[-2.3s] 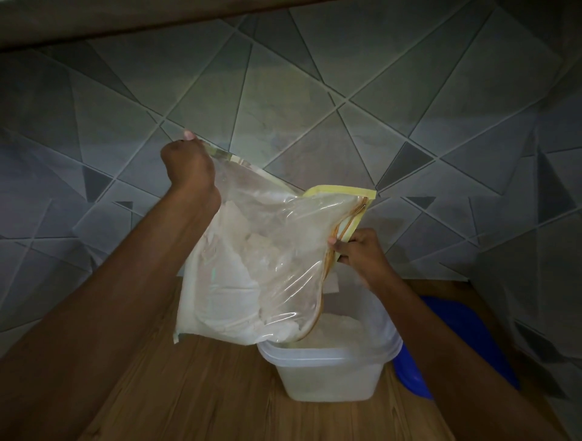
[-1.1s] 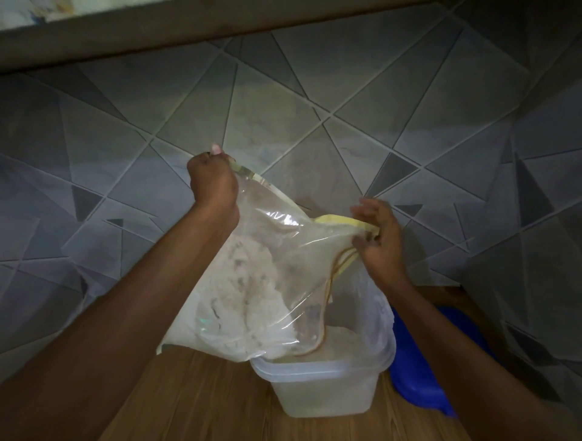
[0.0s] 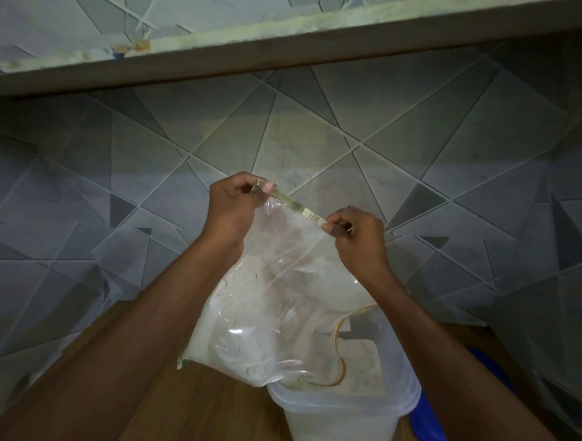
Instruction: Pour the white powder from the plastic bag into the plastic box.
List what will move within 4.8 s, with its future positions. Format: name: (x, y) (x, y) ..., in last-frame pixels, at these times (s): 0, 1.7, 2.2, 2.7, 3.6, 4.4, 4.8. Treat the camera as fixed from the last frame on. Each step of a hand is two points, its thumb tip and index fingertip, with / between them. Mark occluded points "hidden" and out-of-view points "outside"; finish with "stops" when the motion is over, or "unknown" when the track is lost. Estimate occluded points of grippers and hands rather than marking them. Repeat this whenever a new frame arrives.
clear plastic zip bag: (277, 296) (267, 303) (271, 307) (288, 294) (326, 286) (353, 286) (337, 290)
left hand: (272, 187)/(273, 186) (207, 260)/(215, 269) unknown
right hand: (332, 228)/(331, 233) (260, 197)/(249, 200) (265, 190)/(256, 191) (290, 178)/(284, 178) (375, 170)/(375, 167) (399, 176)/(400, 188) (383, 181)/(387, 197)

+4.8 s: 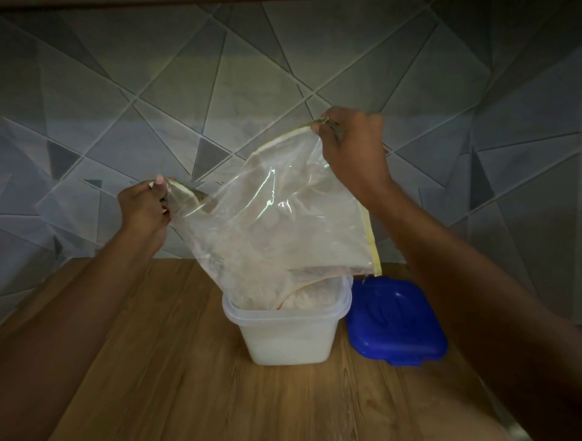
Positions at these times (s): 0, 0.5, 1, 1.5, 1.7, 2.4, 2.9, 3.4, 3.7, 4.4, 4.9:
clear plastic zip bag: (282, 223) (283, 215) (296, 217) (301, 211) (302, 204) (288, 212) (280, 205) (290, 196) (289, 193) (284, 196) (297, 194)
left hand: (167, 176)/(176, 181) (177, 153)/(183, 162) (191, 142)/(197, 149) (193, 137)/(195, 147) (188, 135)/(191, 146) (181, 149)/(187, 154) (176, 155)/(180, 159) (175, 141)/(185, 144) (177, 129)/(185, 136) (172, 128)/(177, 136) (167, 133)/(174, 139)
right hand: (318, 118)/(323, 135) (347, 108)/(346, 118) (356, 105)/(357, 119) (355, 94)/(357, 110) (356, 86)/(360, 102) (340, 86)/(342, 99) (326, 88)/(326, 96) (342, 70)/(343, 80) (349, 66)/(350, 81) (348, 61)/(350, 74) (367, 54)/(368, 70)

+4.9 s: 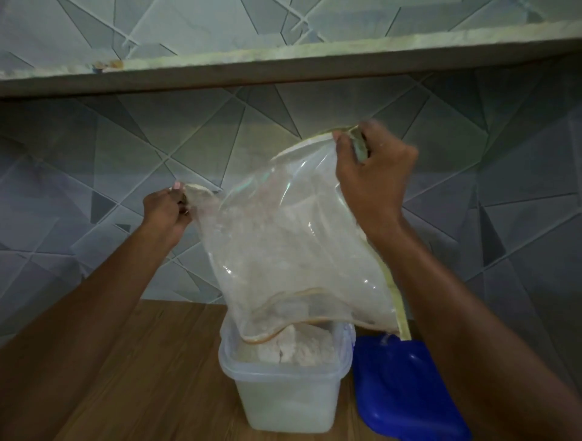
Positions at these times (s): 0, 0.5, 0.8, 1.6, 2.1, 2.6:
clear plastic zip bag: (293, 246) (291, 241) (287, 239) (247, 222) (211, 235) (212, 206)
left hand: (185, 188)/(190, 193) (182, 192)/(189, 197) (176, 192)/(186, 199) (125, 219)/(134, 234) (195, 163)/(185, 156) (144, 149)/(148, 160)
right hand: (344, 130)/(346, 142) (339, 132)/(340, 144) (335, 130)/(338, 143) (218, 104)/(228, 97) (182, 113)/(182, 102) (270, 243)/(302, 226)

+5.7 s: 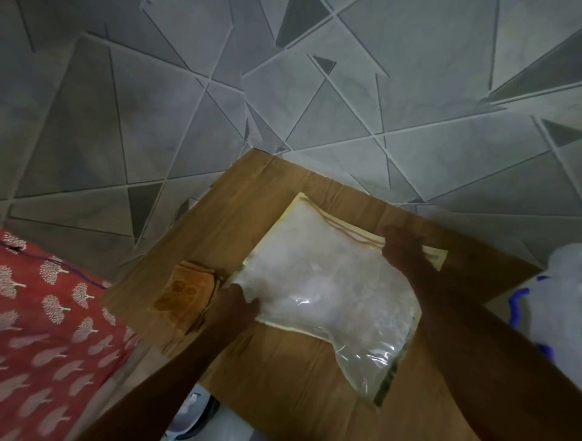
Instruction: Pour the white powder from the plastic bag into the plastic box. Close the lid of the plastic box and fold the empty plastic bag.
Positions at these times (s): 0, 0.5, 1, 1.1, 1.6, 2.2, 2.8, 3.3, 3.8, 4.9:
left hand: (261, 297)/(249, 303) (303, 292)/(287, 266) (343, 280)/(343, 265) (363, 288)/(365, 272) outside outside outside outside outside outside
right hand: (389, 250)/(389, 238) (363, 271)/(372, 266) (390, 294)/(397, 286) (417, 307)/(423, 299) outside outside outside outside outside outside

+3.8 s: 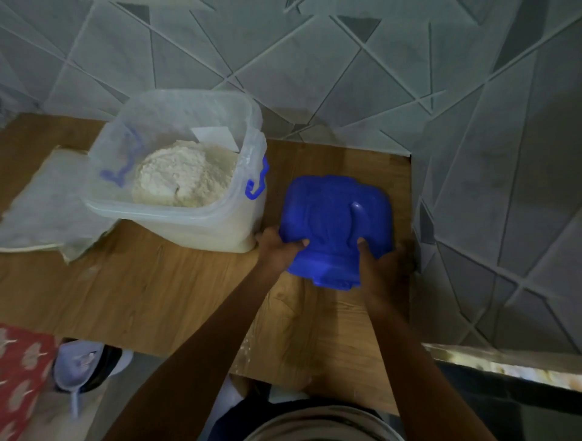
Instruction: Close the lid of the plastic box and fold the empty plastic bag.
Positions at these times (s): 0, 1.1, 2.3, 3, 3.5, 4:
blue plastic lid: (335, 231) (232, 147) (158, 158) (166, 153) (167, 154) (171, 152)
left hand: (314, 239)/(290, 232) (184, 194)/(162, 201) (95, 142)/(84, 136) (107, 139)/(101, 140) (105, 125)/(93, 125) (103, 127)/(103, 126)
right hand: (364, 240)/(401, 244) (299, 148)/(325, 143) (227, 131)/(232, 171) (203, 133)/(234, 140) (203, 143)/(226, 152) (208, 114)/(251, 136)

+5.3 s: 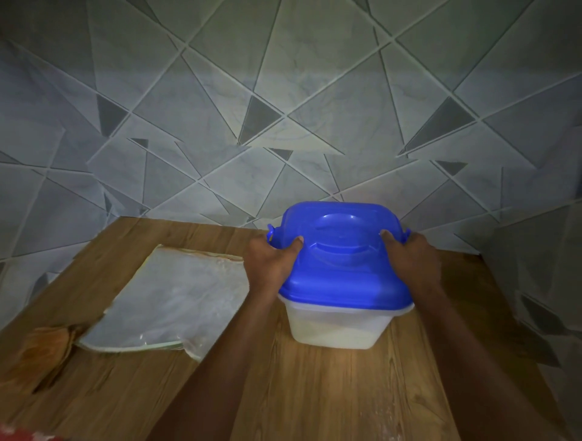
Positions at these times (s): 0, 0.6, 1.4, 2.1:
translucent plastic box: (341, 314) (341, 312) (334, 277) (339, 280)
blue plastic lid: (342, 253) (344, 252) (339, 223) (341, 225)
left hand: (302, 235)/(285, 247) (315, 253)/(279, 228) (306, 219)/(285, 205) (215, 287)/(212, 281)
right hand: (385, 230)/(402, 243) (392, 249)/(412, 240) (386, 220)/(402, 220) (282, 312)/(280, 313)

